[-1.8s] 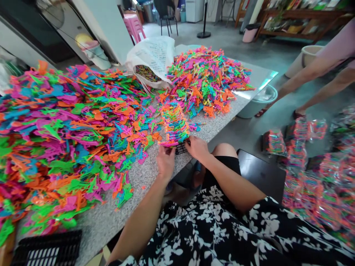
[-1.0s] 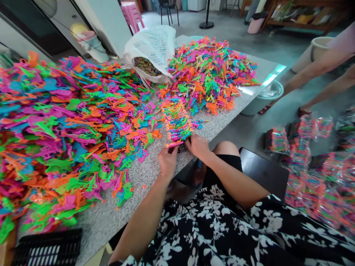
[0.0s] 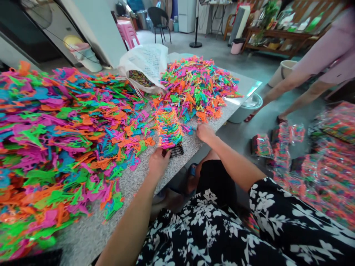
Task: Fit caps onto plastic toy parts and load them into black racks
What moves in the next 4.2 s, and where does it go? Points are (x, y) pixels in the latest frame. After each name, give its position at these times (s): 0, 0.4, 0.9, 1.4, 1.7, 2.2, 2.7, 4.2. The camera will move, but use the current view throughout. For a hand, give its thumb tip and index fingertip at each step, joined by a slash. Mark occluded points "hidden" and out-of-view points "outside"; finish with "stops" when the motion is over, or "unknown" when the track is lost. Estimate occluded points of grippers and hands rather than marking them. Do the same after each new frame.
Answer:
black rack filled with colorful toys: (169, 132) (172, 132) (173, 133) (178, 139) (179, 138) (177, 136) (169, 129) (171, 129)
pink plastic toy gun: (197, 126) (189, 145) (179, 145) hidden hidden hidden hidden hidden
green toy gun with yellow cap: hidden hidden hidden hidden hidden (140, 126) (146, 166) (168, 147)
left hand: (169, 152)/(166, 153) (172, 151)/(170, 153) (173, 151)/(171, 153) (161, 140)/(165, 138) (153, 129)/(153, 127) (135, 131)/(135, 128) (135, 170)/(137, 169) (172, 150)/(172, 154)
right hand: (198, 130)/(198, 131) (186, 146)/(185, 149) (183, 147)/(186, 145) (191, 152)/(192, 153) (190, 153)/(190, 152) (188, 149)/(189, 148) (167, 171)/(165, 165) (181, 140)/(183, 139)

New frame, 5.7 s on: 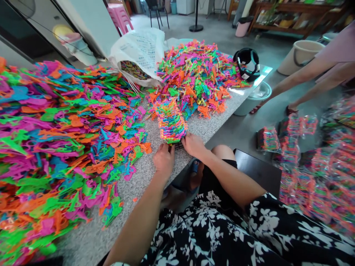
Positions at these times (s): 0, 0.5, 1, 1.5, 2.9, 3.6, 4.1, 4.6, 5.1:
orange plastic toy gun: hidden (202, 114) (204, 137) (187, 159) (156, 148) (157, 147) (157, 146) (152, 145) (165, 140)
green plastic toy gun: hidden hidden hidden hidden (207, 112) (187, 135) (179, 138) (174, 138) (175, 136)
left hand: (173, 146)/(171, 147) (172, 145)/(167, 146) (170, 156)/(169, 150) (179, 167)/(180, 164) (167, 149)/(165, 151) (169, 149)/(167, 149) (169, 149)/(166, 148) (164, 146)/(163, 147) (166, 145)/(164, 145)
right hand: (183, 137)/(185, 137) (199, 122)/(201, 119) (205, 141)/(208, 145) (193, 159)/(193, 158) (205, 116)/(206, 119) (185, 141)/(187, 142) (183, 142)/(184, 141) (179, 141)/(183, 137) (179, 141)/(183, 137)

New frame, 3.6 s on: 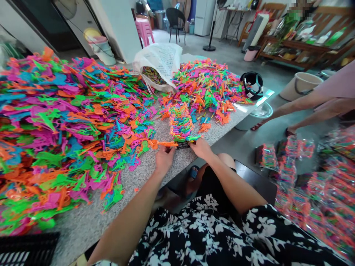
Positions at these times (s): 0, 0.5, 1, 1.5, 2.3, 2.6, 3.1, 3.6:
orange plastic toy gun: (164, 144) (163, 143) (159, 142) (171, 139) (176, 139) (173, 138) hidden hidden
green plastic toy gun: (192, 138) (184, 140) (180, 138) (181, 137) hidden hidden hidden hidden
orange plastic toy gun: (205, 128) (205, 128) (205, 128) (205, 128) (205, 128) (205, 128) (200, 119) (193, 137)
right hand: (189, 143)/(191, 144) (187, 143)/(189, 143) (184, 142)/(188, 139) (184, 142)/(188, 139) (185, 142)/(187, 140) (188, 141)/(188, 140) (207, 124)/(206, 123) (189, 142)/(189, 144)

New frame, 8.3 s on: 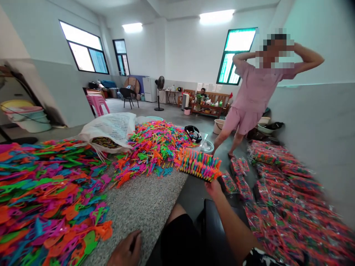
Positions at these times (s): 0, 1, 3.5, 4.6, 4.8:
black rack filled with colorful toys: hidden (189, 151) hidden (187, 161) (187, 161)
blue plastic toy gun: hidden hidden hidden outside (115, 251)

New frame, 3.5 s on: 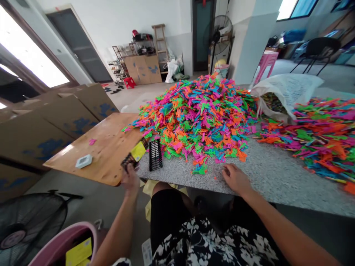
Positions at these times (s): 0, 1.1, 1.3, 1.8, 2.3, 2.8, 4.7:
empty black rack with yellow label: (135, 154) (195, 161) (207, 171) (219, 165) (217, 168) stops
empty black slotted rack: (155, 154) (155, 154) (155, 154) (155, 154) (155, 154) (153, 154) (113, 152)
blue plastic toy gun: hidden (242, 160) (249, 160) (251, 155) (227, 175) (228, 175) (229, 168)
left hand: (129, 165)/(131, 162) (186, 171)/(184, 167) (192, 182)/(199, 178) (210, 184)/(215, 175) (187, 159)/(186, 151) (172, 156)/(163, 140) (170, 150)/(165, 137)
right hand: (223, 171)/(221, 166) (244, 159)/(245, 160) (252, 160)/(252, 161) (252, 155)/(249, 157) (231, 174)/(228, 173) (233, 176)/(231, 175) (235, 169)/(231, 168)

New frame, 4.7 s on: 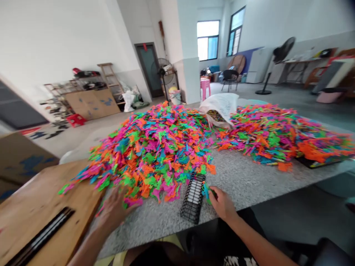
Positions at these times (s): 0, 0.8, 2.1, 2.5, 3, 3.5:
blue plastic toy gun: (206, 191) (208, 196) (209, 191) (206, 185) (199, 191) (193, 195)
small yellow cap: hidden hidden hidden (172, 191) (205, 189) (202, 196)
left hand: (138, 197)/(130, 182) (173, 178)/(164, 160) (161, 189)/(163, 188) (168, 201)/(167, 199) (202, 198)/(197, 196) (198, 197)/(195, 193)
right hand: (210, 191)/(207, 190) (210, 196)/(211, 193) (212, 194)/(212, 188) (211, 187)/(211, 183) (204, 193)/(202, 192) (202, 201)/(198, 193)

